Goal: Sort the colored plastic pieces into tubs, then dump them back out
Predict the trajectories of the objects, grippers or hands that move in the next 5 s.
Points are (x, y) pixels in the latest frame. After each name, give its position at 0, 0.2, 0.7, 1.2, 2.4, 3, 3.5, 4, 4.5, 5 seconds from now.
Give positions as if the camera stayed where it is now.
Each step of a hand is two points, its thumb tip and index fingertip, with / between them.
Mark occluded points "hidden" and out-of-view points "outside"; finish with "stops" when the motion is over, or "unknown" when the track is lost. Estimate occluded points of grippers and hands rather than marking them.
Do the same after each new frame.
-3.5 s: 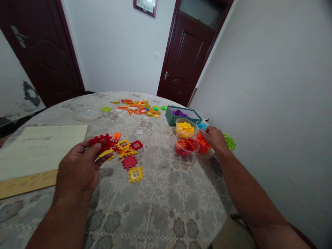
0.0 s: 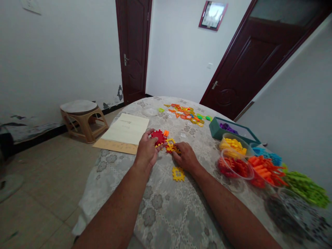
stack of red plastic tiles: (158, 137) (156, 137) (151, 136) (152, 135) (156, 139) (165, 142) (172, 146) (241, 147) (231, 156) hidden
yellow square frame tile: (170, 143) (171, 142) (171, 143) (184, 142) hidden (184, 143) stops
yellow triangular tile: (173, 149) (178, 143) hidden hidden (196, 149) (196, 149) (196, 149) (196, 149) (196, 149) (191, 149)
orange-red square tile: hidden (171, 148) (171, 148) (171, 148) (173, 148) (166, 147) (170, 147) (240, 148) (231, 157) hidden
left hand: (159, 139)/(154, 129) (158, 139)/(153, 130) (154, 138)/(148, 129) (154, 138)/(149, 129) (155, 135)/(153, 131) (171, 147)/(170, 134) (179, 150)/(176, 136) (166, 136)/(164, 133) (156, 134)/(153, 130) (156, 134)/(154, 130)
right hand: (174, 152)/(173, 147) (179, 146)/(179, 143) (174, 149)/(172, 143) (183, 145)/(184, 147) (173, 151)/(174, 147) (166, 155)/(167, 139) (171, 149)/(171, 141) (245, 152)/(240, 143) (235, 159)/(229, 152) (194, 152)/(191, 147)

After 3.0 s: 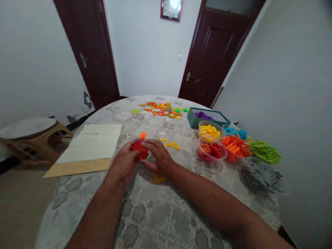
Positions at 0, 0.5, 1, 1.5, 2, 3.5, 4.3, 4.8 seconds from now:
stack of red plastic tiles: (138, 148) (147, 150) (213, 134) (207, 144) hidden hidden hidden hidden
yellow window tile: (159, 178) (159, 178) (159, 178) (159, 178) (159, 178) (160, 178) (137, 150) (149, 142)
yellow square frame tile: (163, 142) (163, 142) (163, 142) (163, 142) (163, 142) (142, 140) (119, 140) (135, 143)
yellow triangular tile: (174, 145) (174, 145) (174, 145) (174, 145) (172, 146) (138, 146) hidden hidden
orange-red square tile: (142, 152) (147, 151) (213, 135) (207, 145) hidden hidden hidden hidden
left hand: (145, 153)/(143, 138) (153, 153)/(150, 138) (136, 142)/(135, 138) (123, 143)/(120, 138) (123, 143)/(121, 139) (138, 145)/(135, 138) (112, 145)/(103, 138) (130, 143)/(124, 137)
right hand: (141, 162)/(140, 144) (147, 153)/(145, 145) (217, 138)/(212, 130) (210, 146)/(204, 141) (175, 149)/(172, 144) (154, 172)/(148, 155) (135, 156)/(134, 147) (146, 148)/(146, 139)

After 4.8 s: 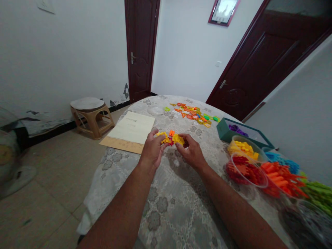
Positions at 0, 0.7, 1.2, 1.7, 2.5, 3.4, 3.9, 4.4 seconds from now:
red window tile: (171, 140) (171, 140) (171, 140) (171, 140) (169, 139) (195, 169) (200, 182) hidden
yellow window tile: (178, 140) (178, 144) (243, 135) hidden hidden hidden hidden hidden
yellow square frame tile: (163, 137) (175, 145) (240, 137) hidden hidden hidden hidden hidden
orange tube block: (172, 133) (172, 133) (172, 133) (172, 133) (172, 131) (190, 155) (191, 163) (190, 157)
left hand: (166, 135)/(160, 129) (181, 148)/(178, 131) (187, 148)/(183, 144) (168, 134)/(166, 132) (161, 132)/(158, 129) (192, 154)/(188, 152) (198, 156)/(200, 163) (199, 161)/(194, 155)
right hand: (176, 144)/(177, 137) (179, 148)/(179, 140) (246, 136)/(243, 131) (255, 147)/(256, 144) (164, 145)/(165, 133) (185, 175)/(184, 161) (186, 189)/(187, 167) (282, 155)/(279, 144)

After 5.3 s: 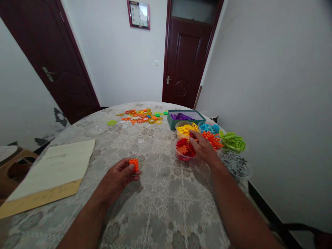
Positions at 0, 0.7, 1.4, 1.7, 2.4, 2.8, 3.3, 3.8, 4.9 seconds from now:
orange tube block: (134, 165) (149, 178) (191, 128) (195, 127) hidden hidden hidden hidden hidden
left hand: (136, 164)/(137, 163) (146, 178)/(146, 172) (138, 167)/(136, 168) (135, 166)/(134, 167) (137, 166)/(135, 166) (135, 165)/(134, 166) (137, 169)/(138, 169) (138, 170)/(138, 171) (140, 174)/(140, 177)
right hand: (191, 138)/(188, 132) (147, 188)/(138, 178) (196, 130)/(192, 125) (200, 129)/(196, 123) (225, 142)/(217, 139) (218, 147)/(213, 144) (193, 161)/(191, 160) stops

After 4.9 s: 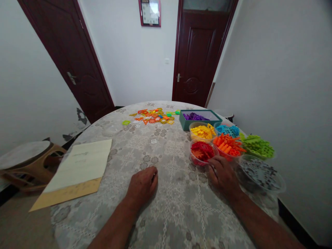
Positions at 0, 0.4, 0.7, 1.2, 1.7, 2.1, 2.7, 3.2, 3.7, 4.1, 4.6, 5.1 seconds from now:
clear tub for red pieces: (203, 153) (203, 153) (203, 153) (203, 153) (203, 153) (203, 153) (195, 158) (142, 166) (150, 159) (165, 145) (205, 146) (205, 155)
heap of red plastic tiles: (202, 151) (202, 151) (202, 151) (202, 151) (202, 151) (202, 151) (194, 157) (141, 167) (150, 157) (154, 161) (161, 160) (161, 160)
left hand: (154, 176)/(155, 178) (154, 176)/(155, 179) (152, 173)/(153, 174) (147, 170)/(148, 170) (148, 170)/(148, 169) (147, 171)/(146, 172) (144, 168)/(144, 161) (114, 158)/(130, 154) (127, 161)/(137, 155) (140, 162)/(142, 155) (161, 164)/(162, 157) (152, 175)/(153, 166)
right hand: (210, 167)/(207, 162) (210, 166)/(208, 163) (209, 167)/(206, 164) (209, 171)/(203, 169) (209, 169)/(205, 169) (207, 169)/(204, 170) (206, 168)/(201, 168) (153, 165)/(152, 165) (162, 157)/(163, 156) (177, 146)/(176, 144) (201, 156)/(197, 154) (199, 162)/(202, 160)

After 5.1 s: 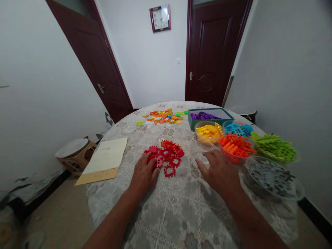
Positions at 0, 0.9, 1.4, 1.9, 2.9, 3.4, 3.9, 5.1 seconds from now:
left hand: (157, 168)/(158, 161) (176, 157)/(175, 147) (161, 156)/(158, 147) (168, 175)/(167, 163) (151, 158)/(148, 151) (170, 152)/(171, 143) (157, 150)/(156, 143) (154, 179)/(153, 165)
right hand: (198, 160)/(203, 158) (192, 162)/(190, 162) (191, 163)/(189, 164) (188, 165)/(187, 166) (188, 166)/(187, 167) (187, 166)/(186, 168) (186, 167)/(185, 169) (205, 162)/(207, 165)

